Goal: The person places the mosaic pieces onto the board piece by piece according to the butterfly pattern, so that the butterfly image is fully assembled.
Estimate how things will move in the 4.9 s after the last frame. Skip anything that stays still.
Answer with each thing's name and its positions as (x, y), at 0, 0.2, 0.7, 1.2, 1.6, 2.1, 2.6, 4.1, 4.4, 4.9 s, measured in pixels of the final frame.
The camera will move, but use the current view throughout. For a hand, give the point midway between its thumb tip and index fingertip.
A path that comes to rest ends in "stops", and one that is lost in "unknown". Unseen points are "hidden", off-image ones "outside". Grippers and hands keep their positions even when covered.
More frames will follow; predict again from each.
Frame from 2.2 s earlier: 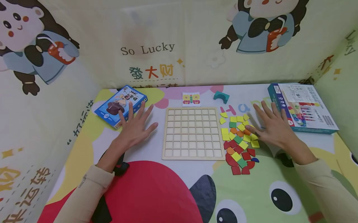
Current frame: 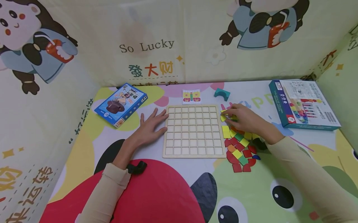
yellow quarter-circle tile: (223, 118) (223, 118) (223, 118) (223, 119) (225, 124) (225, 123) (224, 120) (199, 115) (185, 116) (171, 115)
right hand: (225, 120) (224, 120) (226, 120) (227, 121) (228, 123) (228, 125) (227, 123) (202, 117) (187, 117) (174, 116)

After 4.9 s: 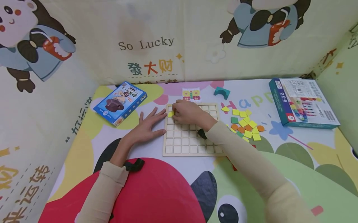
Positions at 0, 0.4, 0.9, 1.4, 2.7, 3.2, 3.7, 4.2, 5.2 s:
yellow square tile: (236, 112) (236, 112) (236, 112) hidden (235, 110) (233, 109) (213, 109) (185, 113) (178, 114)
right hand: (173, 115) (173, 115) (176, 114) (207, 109) (238, 113) (236, 112) (216, 110) (187, 114) (179, 115)

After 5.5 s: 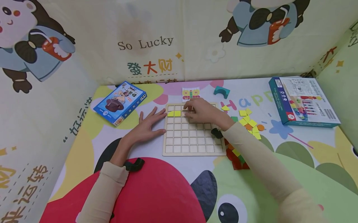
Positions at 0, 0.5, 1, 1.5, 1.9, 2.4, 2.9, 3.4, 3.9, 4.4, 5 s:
yellow quarter-circle tile: (225, 108) (225, 108) (225, 108) (224, 108) (226, 108) (226, 108) (226, 109) (226, 109) (216, 106) (189, 111) (184, 113)
right hand: (184, 113) (212, 108) (227, 110) (225, 110) (225, 111) (227, 110) (226, 111) (226, 111) (216, 108) (189, 113) (184, 116)

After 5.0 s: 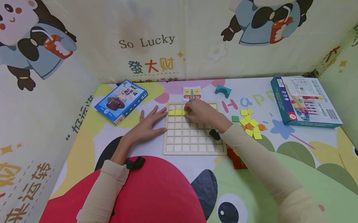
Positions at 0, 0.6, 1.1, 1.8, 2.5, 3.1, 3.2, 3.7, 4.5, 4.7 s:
orange round tile: (262, 127) (262, 127) (262, 127) (262, 127) (257, 122) (226, 116) (220, 115) (198, 113) (193, 112) (193, 112)
right hand: (185, 115) (197, 112) (235, 116) (262, 130) (258, 125) (226, 120) (220, 118) (197, 116) (192, 116) (193, 115)

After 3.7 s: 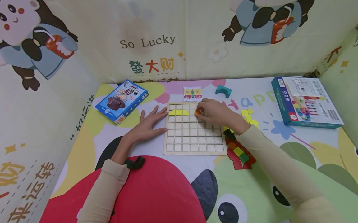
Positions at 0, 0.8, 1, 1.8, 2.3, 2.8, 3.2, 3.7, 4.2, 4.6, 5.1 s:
yellow quarter-circle tile: (250, 111) (250, 111) (250, 111) (250, 111) (250, 111) (250, 111) (250, 111) (249, 110) (229, 108) (207, 111) (200, 112)
right hand: (197, 116) (192, 116) (193, 115) (228, 111) (253, 111) (252, 113) (253, 114) (252, 111) (232, 110) (209, 113) (202, 114)

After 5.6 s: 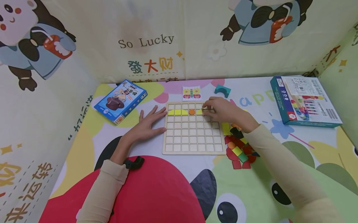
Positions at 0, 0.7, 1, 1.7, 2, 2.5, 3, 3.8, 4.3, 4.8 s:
yellow square tile: (225, 126) (225, 126) (225, 125) (225, 121) (224, 118) (224, 117) (215, 112) (206, 112) stops
right hand: (204, 113) (226, 125) (229, 128) (228, 124) (228, 121) (228, 121) (219, 116) (209, 114) (225, 110) (248, 111)

